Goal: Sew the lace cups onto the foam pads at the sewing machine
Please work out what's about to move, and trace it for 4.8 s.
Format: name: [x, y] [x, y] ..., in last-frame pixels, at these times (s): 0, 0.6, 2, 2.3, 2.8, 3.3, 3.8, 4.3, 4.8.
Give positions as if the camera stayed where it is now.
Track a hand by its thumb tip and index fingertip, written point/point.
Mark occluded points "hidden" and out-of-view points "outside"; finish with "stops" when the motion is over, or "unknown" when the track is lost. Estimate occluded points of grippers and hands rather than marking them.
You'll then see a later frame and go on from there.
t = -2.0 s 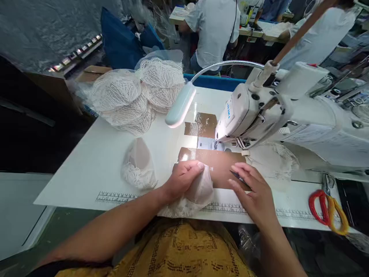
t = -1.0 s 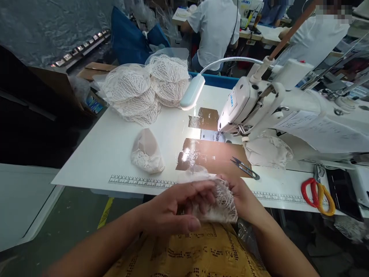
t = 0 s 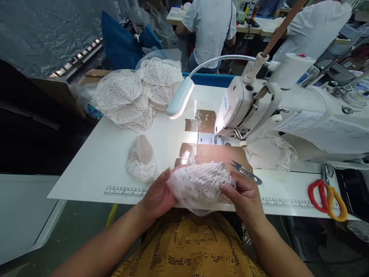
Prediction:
white lace cup with foam pad: [199, 186] [207, 186] [200, 195] [202, 193] [191, 143] [202, 161] [199, 147] [198, 144] [197, 140]
left hand: [177, 173]/[193, 176] [180, 214]/[185, 208] [203, 186]/[202, 185] [210, 176]/[205, 182] [205, 143]/[202, 149] [215, 157]/[215, 159] [213, 146]/[216, 145] [213, 145]/[218, 143] [210, 143]/[215, 137]
right hand: [219, 185]/[219, 192] [213, 186]/[219, 188] [207, 183]/[211, 189] [208, 177]/[213, 184] [233, 159]/[228, 158] [223, 159]/[216, 160] [224, 151]/[215, 145] [225, 151]/[214, 145] [225, 155]/[214, 146]

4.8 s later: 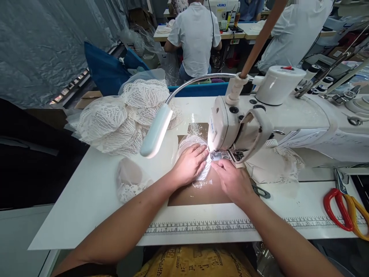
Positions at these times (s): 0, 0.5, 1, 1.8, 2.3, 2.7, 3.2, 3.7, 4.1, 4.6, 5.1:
white lace cup with foam pad: [193, 158] [179, 176] [179, 176] [171, 174] [112, 176] stops
white lace cup with foam pad: [133, 181] [133, 181] [115, 223] [167, 219] [198, 217] [201, 236] [197, 228] [201, 240] [206, 231] [197, 235] [199, 236]
left hand: [206, 161]/[211, 154] [163, 174]/[160, 161] [86, 214]/[100, 211] [163, 204]/[165, 191] [165, 221]/[174, 210] [181, 262]/[187, 200] [175, 222]/[186, 221] [200, 256]/[203, 231] [168, 246]/[168, 223] [195, 255]/[197, 236] [196, 228]/[199, 227]
right hand: [225, 172]/[211, 163] [221, 174]/[210, 169] [202, 203]/[197, 177] unknown

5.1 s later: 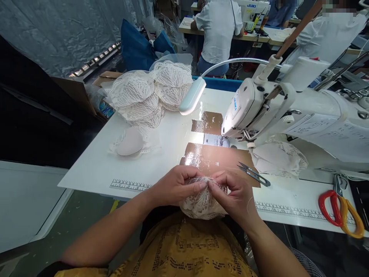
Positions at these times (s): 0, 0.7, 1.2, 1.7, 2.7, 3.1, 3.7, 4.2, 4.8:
white lace cup with foam pad: [204, 199] [184, 131] [204, 148] [206, 147] [204, 138] [211, 169] [208, 167] [203, 158] [204, 156]
left hand: [206, 185]/[207, 189] [192, 132]/[187, 141] [223, 163]/[217, 165] [221, 151]/[221, 150] [209, 143]/[215, 138] [209, 162]/[221, 164] [215, 153]/[221, 149] [210, 148]/[219, 145] [216, 159]/[211, 160]
right hand: [211, 184]/[215, 191] [245, 164]/[246, 174] [228, 159]/[222, 160] [230, 155]/[221, 150] [232, 157]/[222, 151] [231, 160]/[223, 155] [230, 157]/[221, 152] [230, 156]/[221, 153] [232, 161]/[225, 158]

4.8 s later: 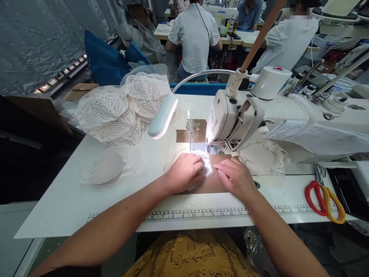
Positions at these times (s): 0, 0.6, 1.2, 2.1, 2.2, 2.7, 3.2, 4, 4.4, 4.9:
white lace cup with foam pad: [192, 169] [191, 169] [193, 169] [192, 167] [191, 167] [191, 167] [191, 163] [189, 149] [189, 148] [190, 166]
left hand: [204, 171]/[200, 172] [203, 170]/[202, 173] [201, 173]/[205, 172] [202, 173]/[210, 171] [204, 174]/[211, 171] [199, 172]/[209, 165] [195, 168]/[208, 160] [199, 156]/[208, 155] [196, 153]/[206, 149] [201, 158]/[204, 155]
right hand: [221, 169]/[214, 167] [223, 170]/[214, 167] [221, 176]/[213, 177] [224, 174]/[213, 173] [222, 174]/[212, 173] [219, 174]/[212, 174] [218, 170]/[211, 171] [217, 163]/[207, 156] stops

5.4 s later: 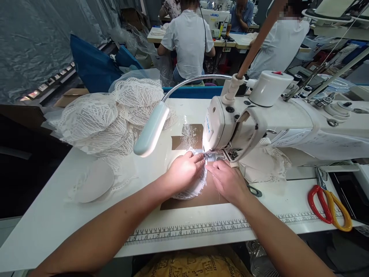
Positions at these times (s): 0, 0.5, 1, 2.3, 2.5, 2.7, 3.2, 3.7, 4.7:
white lace cup with foam pad: [189, 176] [188, 178] [189, 174] [191, 167] [191, 164] [189, 160] stops
left hand: [202, 167]/[203, 163] [201, 176]/[202, 173] [200, 175]/[204, 171] [202, 171]/[207, 165] [201, 169]/[207, 164] [200, 167]/[205, 162] [200, 175]/[204, 166] [198, 176]/[197, 172] [199, 178]/[205, 173]

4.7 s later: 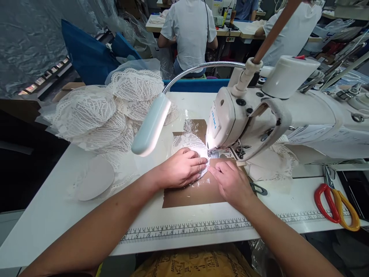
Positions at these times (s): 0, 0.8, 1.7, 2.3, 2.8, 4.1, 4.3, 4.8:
white lace cup with foam pad: [191, 155] [192, 154] [192, 154] [192, 153] [191, 152] [189, 146] [188, 143] [176, 145]
left hand: [202, 176]/[208, 171] [202, 174]/[206, 167] [200, 173]/[205, 173] [202, 173]/[208, 171] [204, 167]/[208, 159] [199, 161]/[204, 156] [194, 156]/[199, 150] [150, 158]/[142, 149]
right hand: [222, 175]/[209, 171] [221, 173]/[209, 167] [221, 177]/[207, 175] [220, 176]/[207, 172] [221, 170]/[209, 163] [221, 169]/[209, 163] [220, 170]/[210, 164] [219, 174]/[212, 167]

